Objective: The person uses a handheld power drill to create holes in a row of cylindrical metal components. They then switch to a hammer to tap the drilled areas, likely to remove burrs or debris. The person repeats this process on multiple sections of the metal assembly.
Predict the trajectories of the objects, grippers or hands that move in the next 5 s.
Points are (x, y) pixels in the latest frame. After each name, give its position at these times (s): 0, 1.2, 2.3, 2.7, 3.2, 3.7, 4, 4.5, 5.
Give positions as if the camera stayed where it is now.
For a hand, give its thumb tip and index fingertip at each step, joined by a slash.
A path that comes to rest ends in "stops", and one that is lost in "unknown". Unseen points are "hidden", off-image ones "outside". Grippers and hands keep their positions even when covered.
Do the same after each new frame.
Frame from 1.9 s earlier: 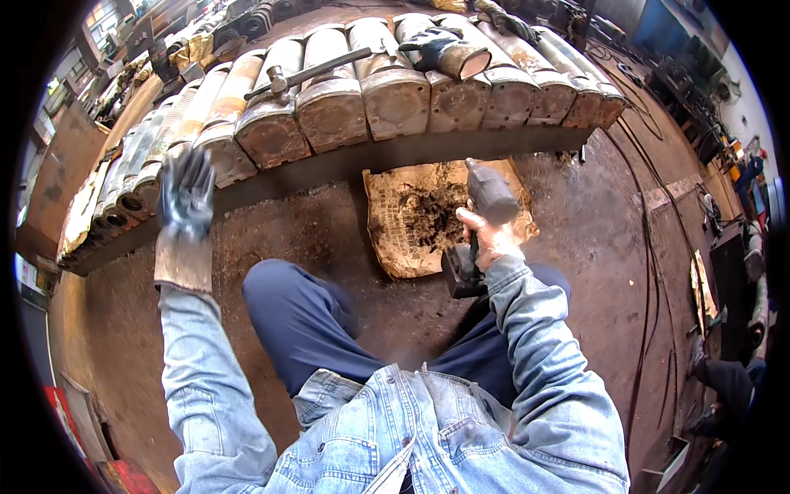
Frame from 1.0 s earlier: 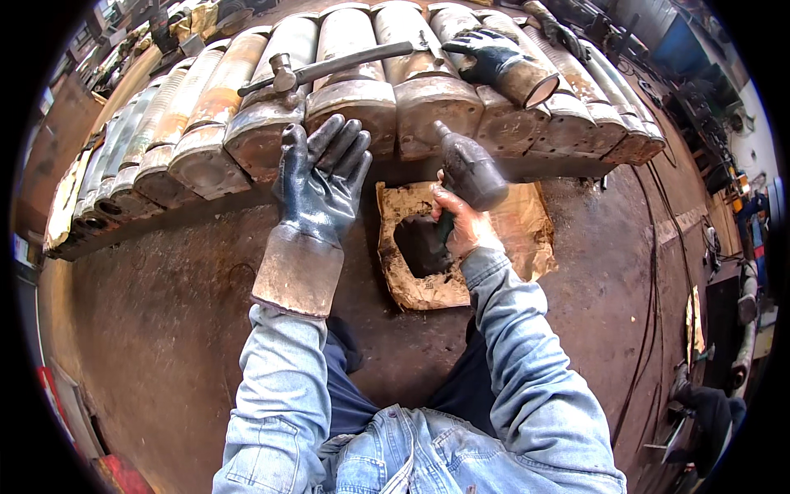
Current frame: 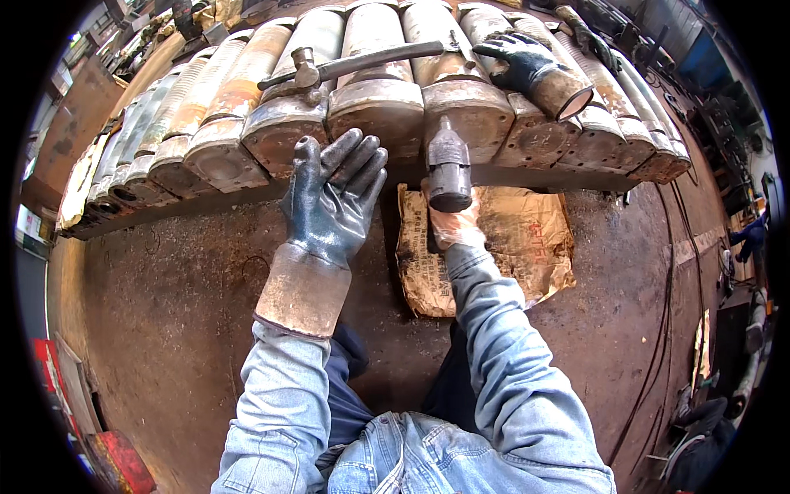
dark cordless power drill: (448, 173) (482, 206) (521, 241) (532, 229) (502, 207) (489, 202) (480, 205) (468, 211) (470, 212)
left hand: (298, 141)/(353, 138) (413, 138)/(434, 159) (475, 151)/(505, 167) (480, 208)/(476, 206) (451, 163)/(452, 186) (414, 144)/(418, 155) (410, 137)/(417, 150) (406, 132)/(409, 149) (420, 148)/(417, 159)
right hand: (427, 179)/(436, 176) (446, 222)/(468, 182) (489, 269)/(489, 252) (500, 247)/(506, 244) (476, 225)/(483, 232) (462, 215)/(462, 203) (450, 216)/(453, 211) (466, 209)/(464, 201) (465, 204)/(461, 196)

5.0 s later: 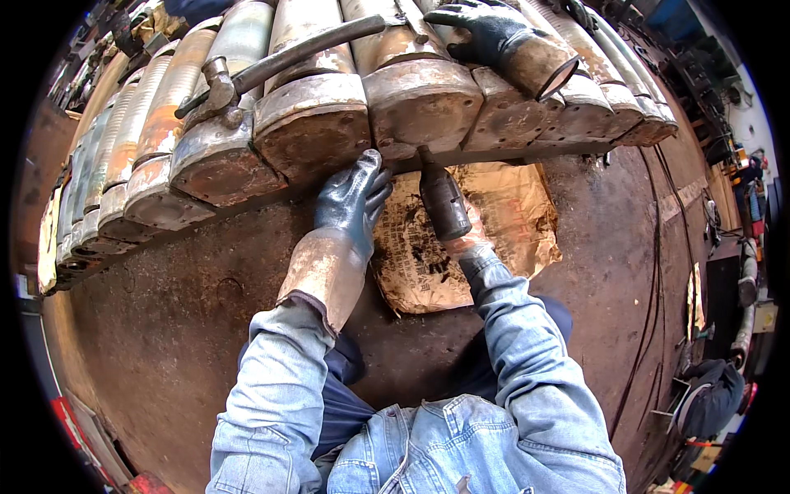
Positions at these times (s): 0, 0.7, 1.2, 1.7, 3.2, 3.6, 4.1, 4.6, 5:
left hand: (371, 152)/(372, 160) (361, 154)/(366, 163) (373, 148)/(376, 158) (376, 143)/(378, 151) (359, 167)/(360, 173) (373, 160)/(369, 166) stops
right hand: (435, 195)/(430, 186) (409, 215)/(418, 198) (417, 207)/(427, 189) (434, 220)/(445, 193) (471, 222)/(465, 186) (472, 224)/(463, 188) (468, 221)/(463, 190) (464, 221)/(459, 191) (440, 216)/(444, 187)

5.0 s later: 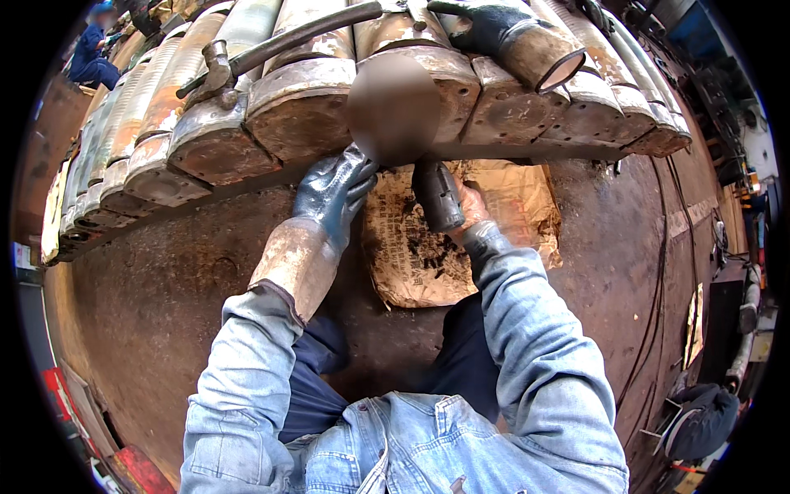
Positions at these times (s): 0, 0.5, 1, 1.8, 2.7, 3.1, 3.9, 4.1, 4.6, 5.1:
dark cordless power drill: (438, 195) (440, 198) (437, 198) (444, 195) (453, 188) (448, 191) (419, 186) (420, 181) (413, 187) (405, 187)
left hand: (359, 144)/(358, 149) (370, 138)/(374, 145) (365, 136)/(365, 145) (362, 135)/(362, 142) (344, 124)/(355, 133) (320, 127)/(342, 135) (295, 124)/(324, 126) (294, 120)/(321, 121) (259, 140)/(298, 140) (266, 143)/(301, 142)
right hand: (436, 210)/(443, 181) (433, 216)/(445, 185) (431, 213)/(440, 182) (443, 189)/(436, 177) (453, 187)/(447, 181) (416, 213)/(429, 198) (380, 208)/(401, 186) (378, 205)/(395, 194) (383, 205)/(396, 186) (413, 176)/(404, 173)

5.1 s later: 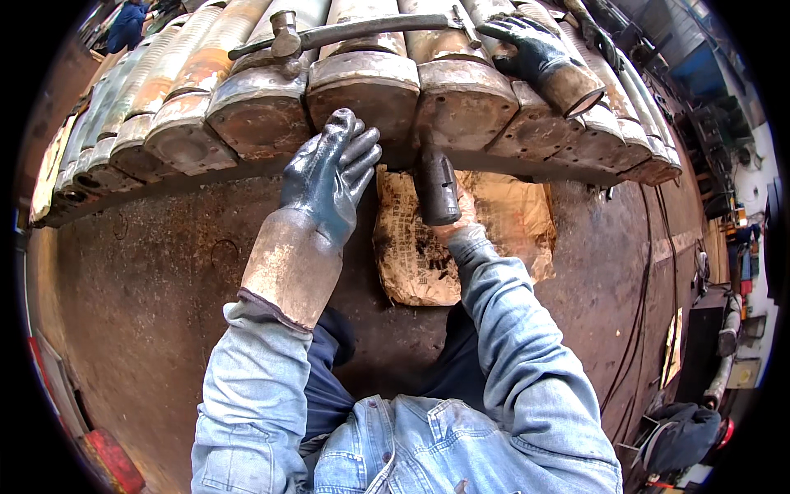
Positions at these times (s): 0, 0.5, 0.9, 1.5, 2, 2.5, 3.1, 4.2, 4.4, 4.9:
dark cordless power drill: (436, 185) (439, 183) (432, 184) (433, 185) (442, 183) (433, 182) (446, 195) (528, 267) (524, 271) (523, 259)
left hand: (338, 115)/(358, 125) (344, 119)/(359, 129) (330, 131)/(349, 143) (359, 124)/(365, 136) (354, 122)/(366, 136) (349, 122)/(360, 134) (394, 127)/(384, 141) (500, 164)/(521, 182) (504, 166)/(526, 184) (496, 158)/(519, 177)
right hand: (445, 177)/(436, 172) (453, 171)/(443, 168) (446, 171)/(435, 170) (422, 201)/(435, 176) (435, 184)/(438, 175) (422, 194)/(434, 174) (439, 209)/(446, 182) (494, 290)/(506, 242) (492, 294)/(505, 253) (495, 279)/(500, 242)

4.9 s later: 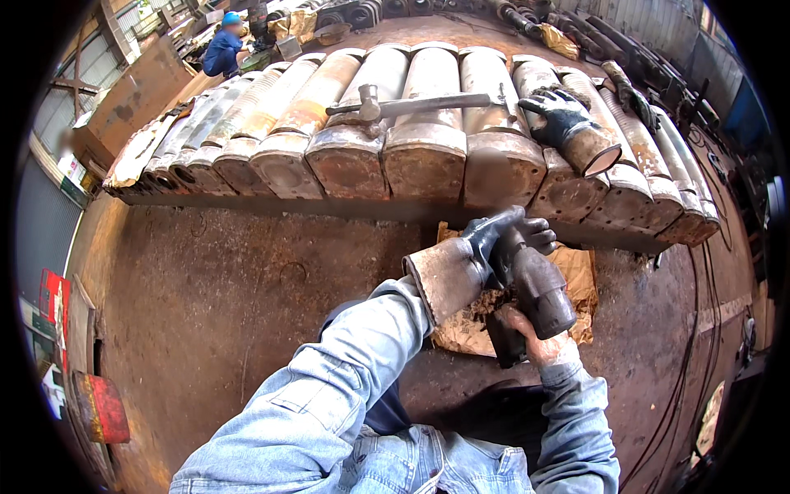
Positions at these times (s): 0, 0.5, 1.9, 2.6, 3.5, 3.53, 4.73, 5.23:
dark cordless power drill: (536, 294) (536, 290) (496, 243) (471, 213) (463, 210) (463, 210) (542, 289) (560, 290)
left hand: (518, 210)/(537, 226) (520, 211)/(534, 227) (471, 202)/(467, 211) (409, 186)/(410, 186) (417, 179)/(416, 191) (418, 178)/(417, 190) (528, 210)/(544, 225) (540, 226)/(528, 238)
right hand: (510, 308)/(518, 279) (513, 306)/(515, 291) (465, 257)/(490, 228) (437, 225)/(447, 209) (451, 222)/(458, 209) (451, 222)/(457, 209) (515, 304)/(521, 280) (530, 305)/(537, 290)

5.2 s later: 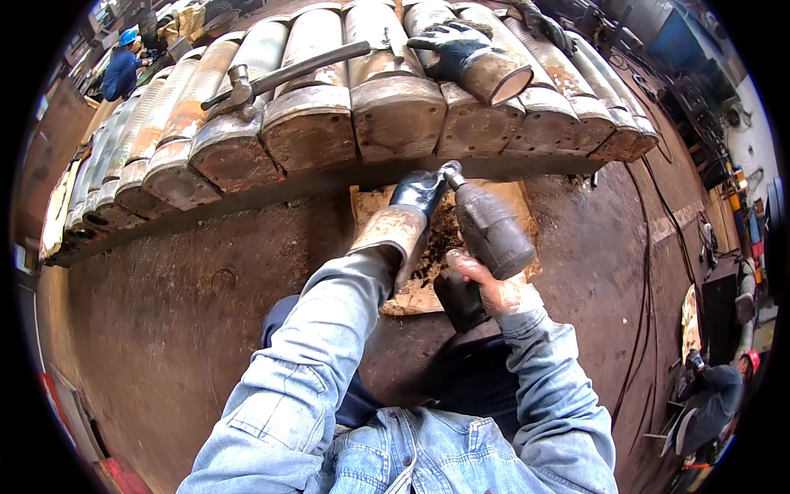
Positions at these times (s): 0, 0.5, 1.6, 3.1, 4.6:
dark cordless power drill: (489, 235) (405, 202) (376, 193) (371, 193) (429, 224)
left hand: (454, 168)/(445, 183) (359, 165)/(355, 180) (305, 156)/(311, 171) (334, 157)/(325, 166) (405, 140)/(428, 161)
right hand: (457, 259)/(463, 240) (376, 225)/(389, 209) (367, 205)/(375, 187) (375, 219)/(389, 186) (421, 231)/(417, 204)

